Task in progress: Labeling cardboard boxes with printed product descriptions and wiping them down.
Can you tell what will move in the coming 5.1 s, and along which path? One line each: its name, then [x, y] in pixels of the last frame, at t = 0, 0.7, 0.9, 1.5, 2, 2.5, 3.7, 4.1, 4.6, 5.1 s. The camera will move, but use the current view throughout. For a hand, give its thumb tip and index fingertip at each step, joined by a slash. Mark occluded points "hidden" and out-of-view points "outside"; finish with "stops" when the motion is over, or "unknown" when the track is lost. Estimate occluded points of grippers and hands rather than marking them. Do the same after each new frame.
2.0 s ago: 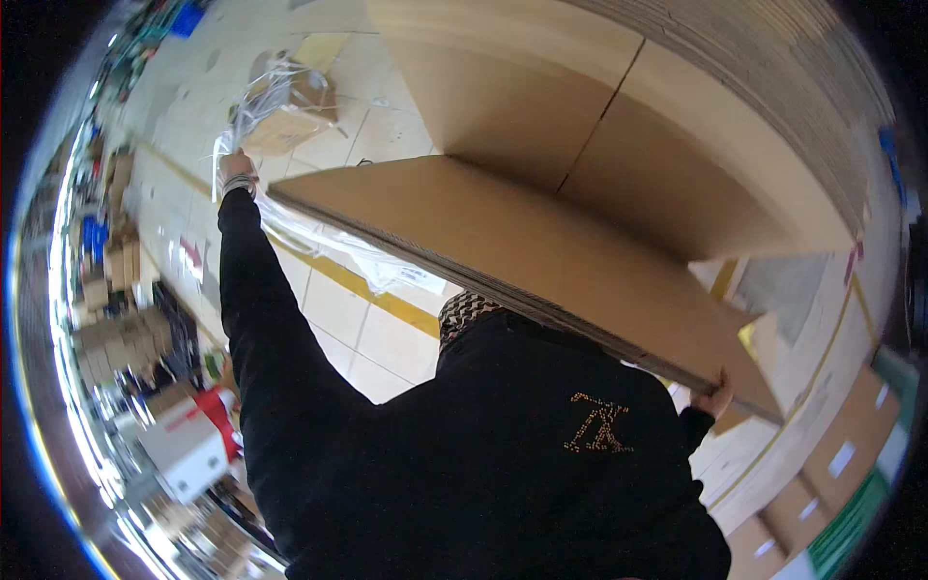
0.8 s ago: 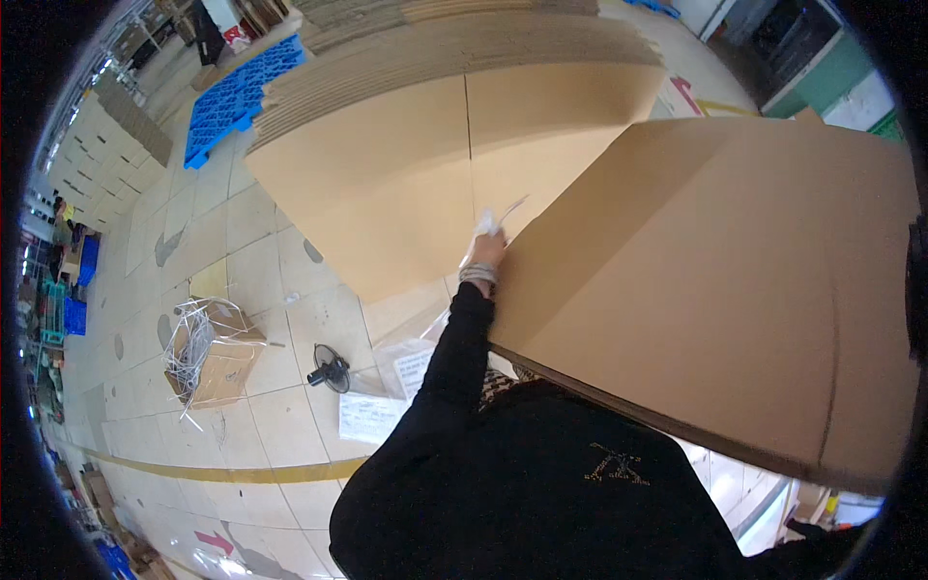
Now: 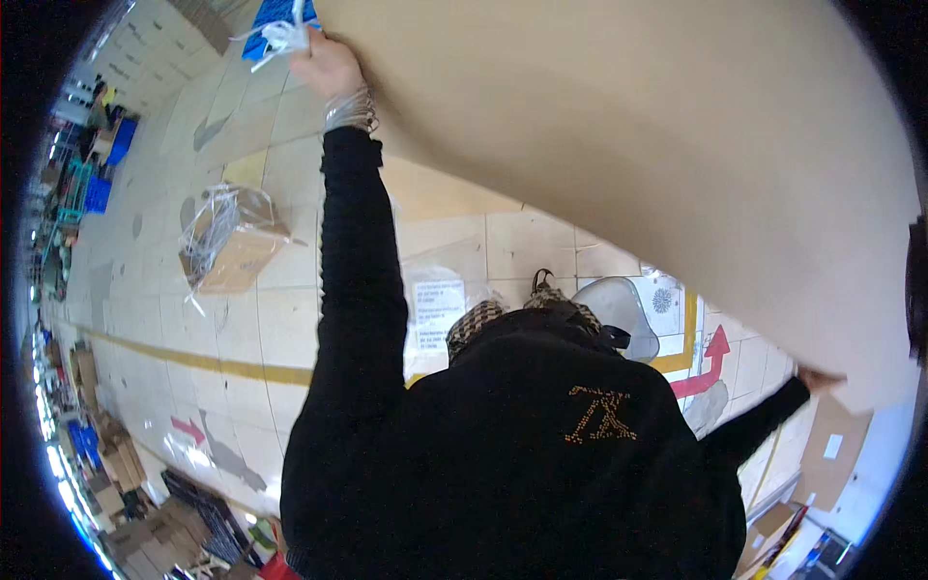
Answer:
bunch of flattened cardboard boxes: [638, 159] [548, 126] stops
bundle of white plastic straps: [286, 39] [91, 290] [112, 370] [100, 447] [161, 467] [333, 175] [241, 110] [120, 112] [115, 201] hidden
right hand: [844, 365]/[840, 341] [629, 90]/[655, 62] [564, 66]/[574, 20] [238, 358]/[188, 283] outside [308, 97]/[315, 101] [253, 124]/[255, 121] [115, 115]/[119, 114] [122, 199]/[114, 200] [227, 193]/[230, 205]

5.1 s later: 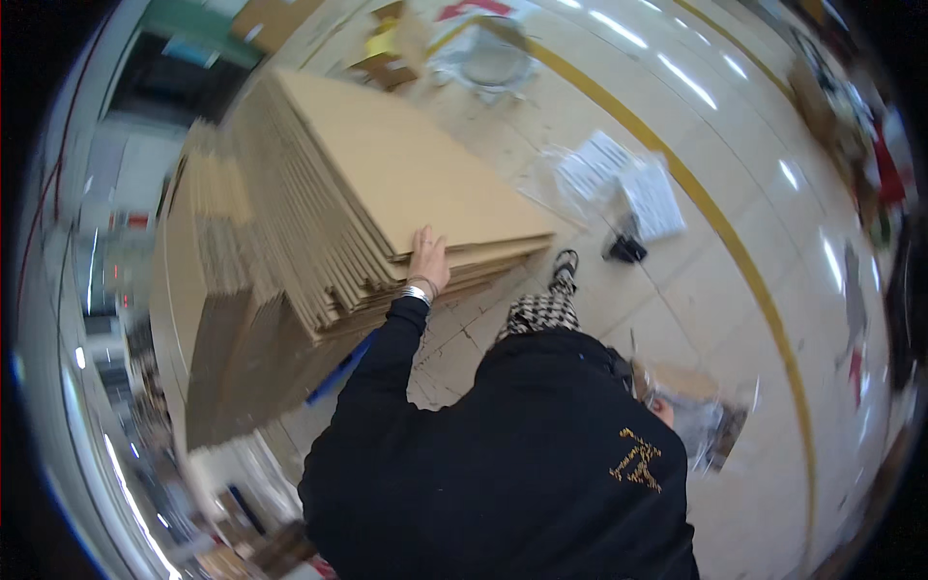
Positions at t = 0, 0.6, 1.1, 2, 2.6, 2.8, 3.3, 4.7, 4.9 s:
gray swivel stool: [490, 58] [490, 58] [490, 58] [510, 62] [502, 60] stops
left hand: [458, 263]/[452, 239] [363, 190]/[330, 177] [377, 201]/[340, 203] [379, 180]/[334, 194] [422, 61]/[410, 69] [414, 68]/[406, 77] [440, 87]/[440, 96] [543, 105]/[544, 107] [546, 91]/[544, 91]
right hand: [653, 407]/[664, 399] [663, 231]/[670, 223] [641, 144]/[649, 138] [501, 44]/[501, 42] [470, 66]/[467, 75] [455, 64]/[457, 71] [423, 47]/[426, 49] [434, 91]/[428, 94] [439, 78]/[433, 84]

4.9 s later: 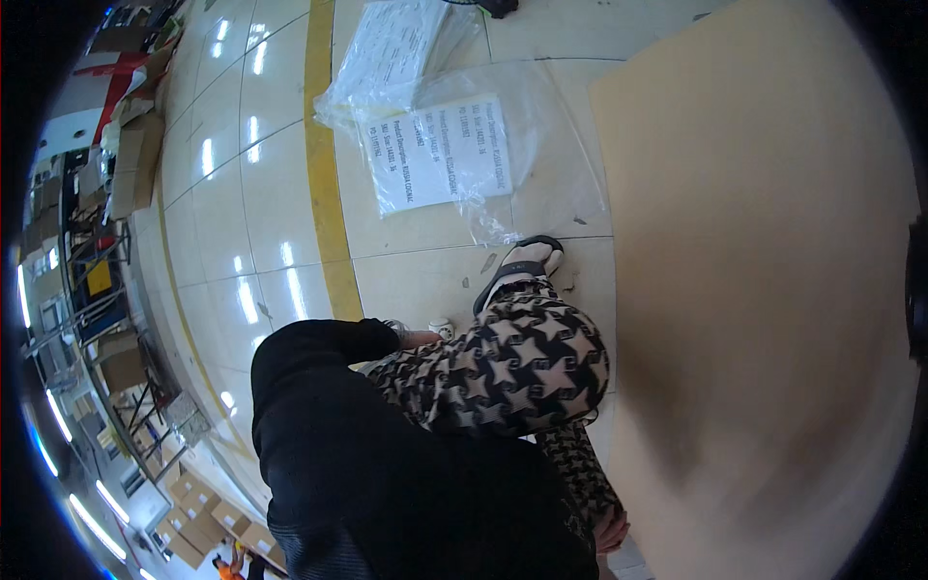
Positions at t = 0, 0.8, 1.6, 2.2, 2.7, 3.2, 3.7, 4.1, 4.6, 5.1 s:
clear bag of large-print labels: [439, 154] [439, 154] [439, 154] [439, 154] [439, 154] [439, 154] [439, 154] [452, 160] [397, 91] [383, 77]
left hand: [446, 350]/[450, 352] [375, 350]/[387, 341] [433, 489]/[450, 480] [447, 485]/[473, 489] [335, 478]/[357, 471] [334, 470]/[375, 458] [412, 180]/[395, 142] [438, 139]/[436, 93] [403, 129]/[400, 123] [461, 45]/[463, 20]
right hand: [598, 514]/[616, 510] [511, 511]/[526, 510] [472, 538]/[475, 540] [466, 518]/[476, 513] [442, 531]/[447, 530] [461, 527]/[468, 513] [488, 511]/[491, 466] [485, 505]/[489, 465] [435, 446]/[459, 396] [534, 523]/[551, 529]

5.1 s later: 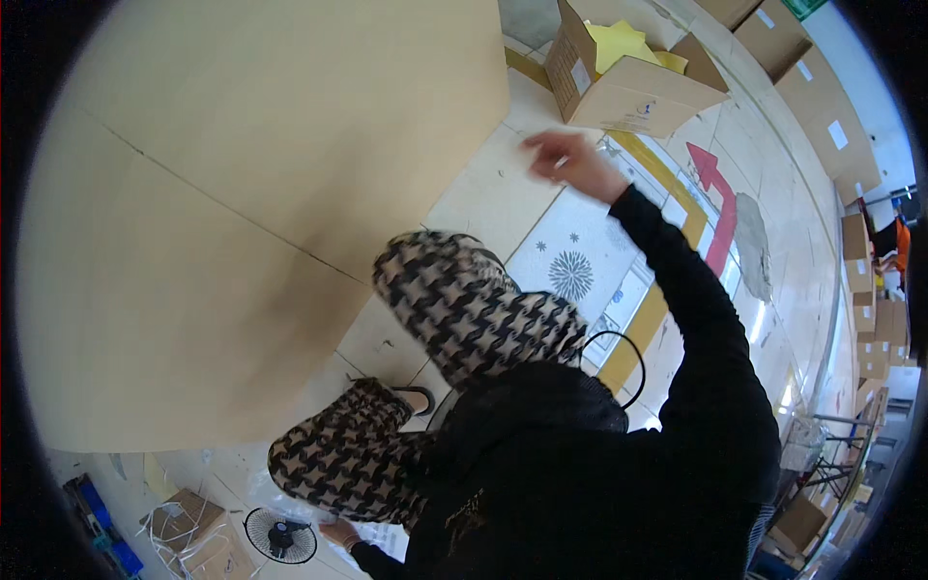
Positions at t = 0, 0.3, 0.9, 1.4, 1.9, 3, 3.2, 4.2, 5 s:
open cardboard box of yellow backing paper: [631, 72] [633, 59] [621, 75] [588, 79] [545, 154] [482, 350] [497, 383] stops
clear bag of large-print labels: [388, 533] [375, 552] [423, 578] [415, 551] [376, 535] [335, 579] stops
small black fan: [280, 535] [280, 535] [280, 535] [280, 535] [280, 535] [283, 527] [284, 528] [279, 529] [285, 556]
left hand: [333, 510]/[321, 519] [331, 536]/[314, 550] outside [422, 554]/[417, 565] [392, 533]/[391, 533] [281, 542]/[273, 539] [280, 543]/[272, 538] [274, 548]/[269, 540] [281, 573]/[267, 569]
right hand: [544, 177]/[532, 154] [644, 79]/[644, 55] [635, 81]/[638, 68] [609, 99]/[604, 90] [575, 144]/[571, 117] [479, 147]/[440, 132] [482, 143]/[441, 130] [492, 139]/[457, 124] [483, 131]/[460, 121]

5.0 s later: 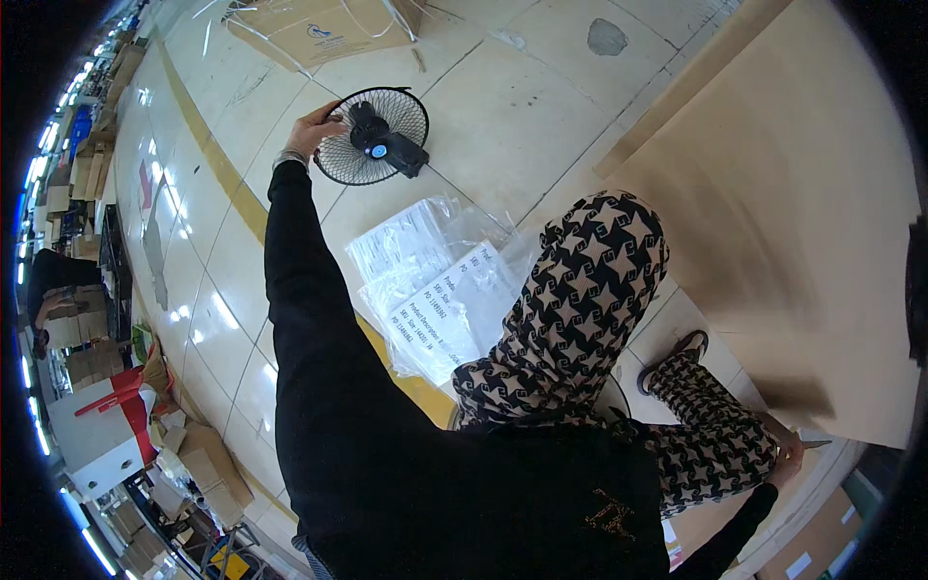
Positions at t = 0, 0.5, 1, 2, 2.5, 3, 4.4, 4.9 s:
clear bag of large-print labels: [457, 309] [457, 309] [457, 309] [457, 309] [457, 309] [471, 308] [738, 567] [616, 489]
empty clear plastic bag: hidden hidden [507, 259] [518, 168] [552, 163] [552, 163] hidden hidden
left hand: [343, 127]/[343, 101] [356, 135]/[344, 104] [479, 322]/[435, 285] [471, 220]/[440, 178] [514, 202]/[480, 159] [447, 270]/[438, 257] [594, 376]/[598, 351] [561, 410]/[568, 329]
right hand: [788, 445]/[797, 432] [788, 443]/[796, 431] [792, 443]/[798, 433] [783, 453]/[789, 444] [784, 445]/[790, 438] [788, 447]/[793, 439] [689, 361]/[669, 347] [540, 448]/[560, 396]

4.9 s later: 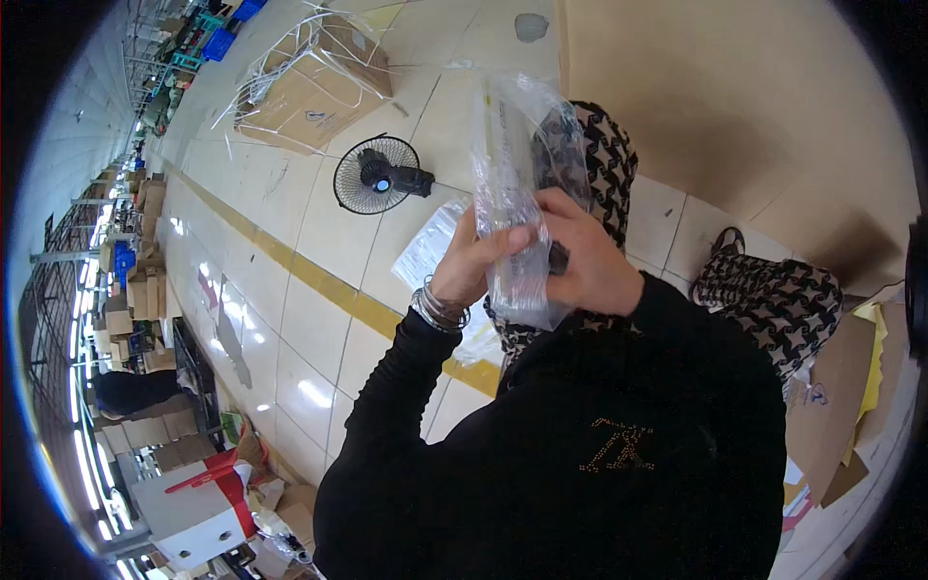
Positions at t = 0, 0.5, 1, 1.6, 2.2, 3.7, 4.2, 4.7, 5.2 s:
clear bag of large-print labels: [515, 203] [522, 194] [540, 187] [553, 183] [561, 190] [562, 193] [545, 181] [536, 195] [409, 241]
left hand: [515, 230]/[518, 192] [529, 203]/[544, 194] [522, 227]/[512, 173] [549, 239]/[529, 190] [539, 240]/[532, 189] [539, 240]/[534, 178] [502, 237]/[519, 190] [509, 231]/[517, 169] [434, 224]/[455, 186]
right hand: [527, 288]/[522, 232] [510, 292]/[532, 232] [549, 281]/[572, 241] [557, 265]/[570, 254] [579, 242]/[565, 211] [559, 218]/[554, 231] [555, 213]/[549, 182] [587, 226]/[582, 218] [412, 137]/[408, 137]

